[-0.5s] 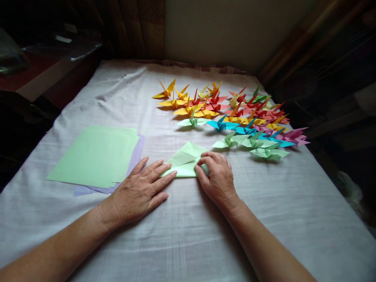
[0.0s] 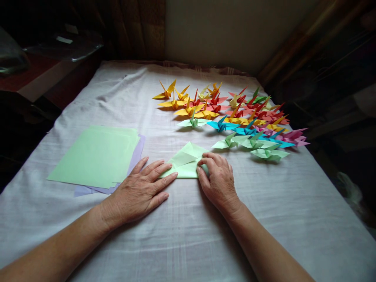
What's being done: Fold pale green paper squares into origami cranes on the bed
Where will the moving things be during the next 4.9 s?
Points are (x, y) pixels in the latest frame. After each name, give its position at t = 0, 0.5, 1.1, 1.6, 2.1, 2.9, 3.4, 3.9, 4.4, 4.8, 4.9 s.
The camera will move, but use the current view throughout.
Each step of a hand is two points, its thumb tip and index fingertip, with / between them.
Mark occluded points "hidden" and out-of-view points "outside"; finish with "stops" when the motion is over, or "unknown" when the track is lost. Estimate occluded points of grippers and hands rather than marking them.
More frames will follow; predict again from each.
left hand: (168, 193)/(176, 177) (168, 192)/(176, 176) (153, 186)/(163, 181) (157, 186)/(168, 178) (164, 191)/(173, 176) (166, 195)/(174, 175) (167, 193)/(174, 174) (165, 192)/(173, 173) (165, 191)/(174, 173) (166, 195)/(173, 177) (163, 196)/(171, 177)
right hand: (200, 167)/(198, 166) (195, 168)/(199, 166) (197, 168)/(199, 166) (198, 167)/(199, 165) (198, 166)/(199, 165) (184, 170)/(199, 152) (177, 170)/(193, 149) (209, 170)/(222, 155) (175, 190)/(176, 166) stops

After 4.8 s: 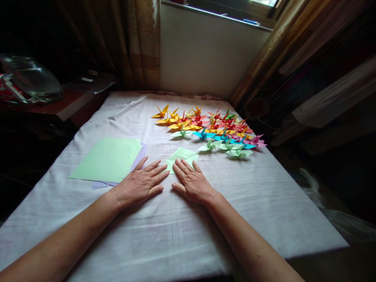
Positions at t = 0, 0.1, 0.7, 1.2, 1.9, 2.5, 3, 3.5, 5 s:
partly folded pale green origami paper: (181, 158) (181, 158) (177, 161) (177, 161) (175, 170) (171, 160) (172, 168) (171, 174) (167, 164)
left hand: (164, 187)/(170, 175) (162, 188)/(168, 175) (150, 190)/(157, 178) (154, 173)/(151, 174) (177, 161)/(178, 151) (160, 157)/(158, 158) (153, 167)/(153, 170) (148, 192)/(149, 193) (165, 176)/(162, 163)
right hand: (171, 184)/(172, 166) (171, 184)/(172, 166) (171, 184)/(172, 166) (171, 184)/(172, 166) (188, 174)/(185, 159) (194, 168)/(187, 158) (190, 171)/(186, 169) (192, 170)/(183, 165) (182, 177)/(181, 177)

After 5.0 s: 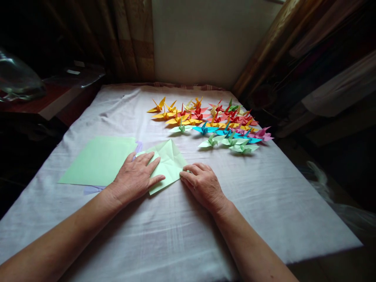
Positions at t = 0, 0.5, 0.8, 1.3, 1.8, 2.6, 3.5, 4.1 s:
left hand: (164, 176)/(160, 162) (161, 189)/(171, 177) (157, 181)/(168, 181) (157, 169)/(160, 152) (174, 189)/(177, 176) (175, 197)/(177, 176) stops
right hand: (182, 177)/(181, 177) (183, 173)/(181, 174) (177, 181)/(174, 172) (184, 171)/(185, 175) (184, 169)/(185, 173) (189, 170)/(188, 173) stops

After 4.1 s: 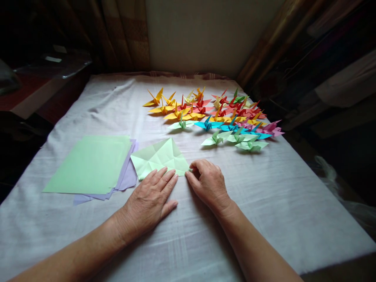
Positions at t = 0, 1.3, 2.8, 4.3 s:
partly folded pale green origami paper: (160, 160) (162, 160) (168, 159) (173, 167)
left hand: (177, 200)/(177, 178) (149, 207)/(153, 180) (160, 186)/(163, 172) (154, 190)/(160, 186)
right hand: (189, 172)/(190, 171) (192, 171)/(190, 174) (205, 167)/(195, 155) (183, 164)/(185, 167)

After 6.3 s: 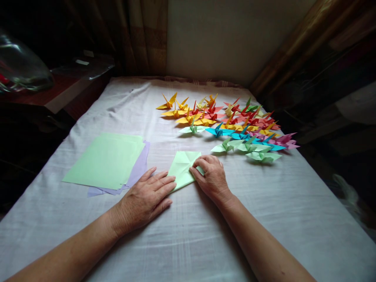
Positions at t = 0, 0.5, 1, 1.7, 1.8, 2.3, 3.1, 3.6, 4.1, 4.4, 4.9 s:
left hand: (171, 199)/(176, 186) (172, 200)/(178, 187) (171, 199)/(177, 188) (173, 200)/(180, 188) (172, 201)/(180, 188) (159, 214)/(168, 195) (155, 217)/(159, 206) (152, 216)/(161, 204) (157, 217)/(157, 207) (166, 208)/(169, 194) (164, 211)/(172, 195)
right hand: (192, 167)/(193, 169) (180, 179)/(191, 169) (200, 170)/(201, 166) (183, 189)/(181, 170) (182, 190)/(181, 169) (181, 190)/(182, 168) (182, 189)/(183, 168) (166, 215)/(163, 188) (188, 191)/(189, 169) (181, 199)/(180, 173) (174, 172)/(172, 156)

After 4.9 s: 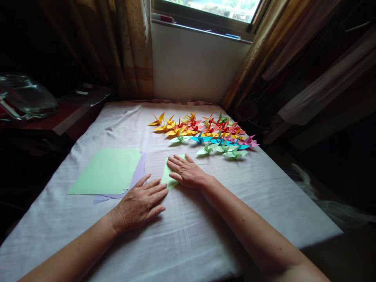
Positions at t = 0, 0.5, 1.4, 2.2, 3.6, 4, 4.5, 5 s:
partly folded pale green origami paper: (172, 171) (172, 168) (167, 161) (174, 176) (171, 166) (171, 166) (168, 164) (167, 166)
left hand: (164, 207)/(169, 194) (172, 193)/(176, 181) (159, 169)/(160, 172) (170, 178)/(171, 169) (164, 179)/(166, 183) (162, 174)/(163, 171) (179, 189)/(189, 179) (186, 199)/(184, 182)
right hand: (169, 175)/(166, 163) (180, 182)/(177, 173) (185, 178)/(179, 169) (182, 188)/(180, 181) (185, 180)/(184, 182) (189, 178)/(189, 181) stops

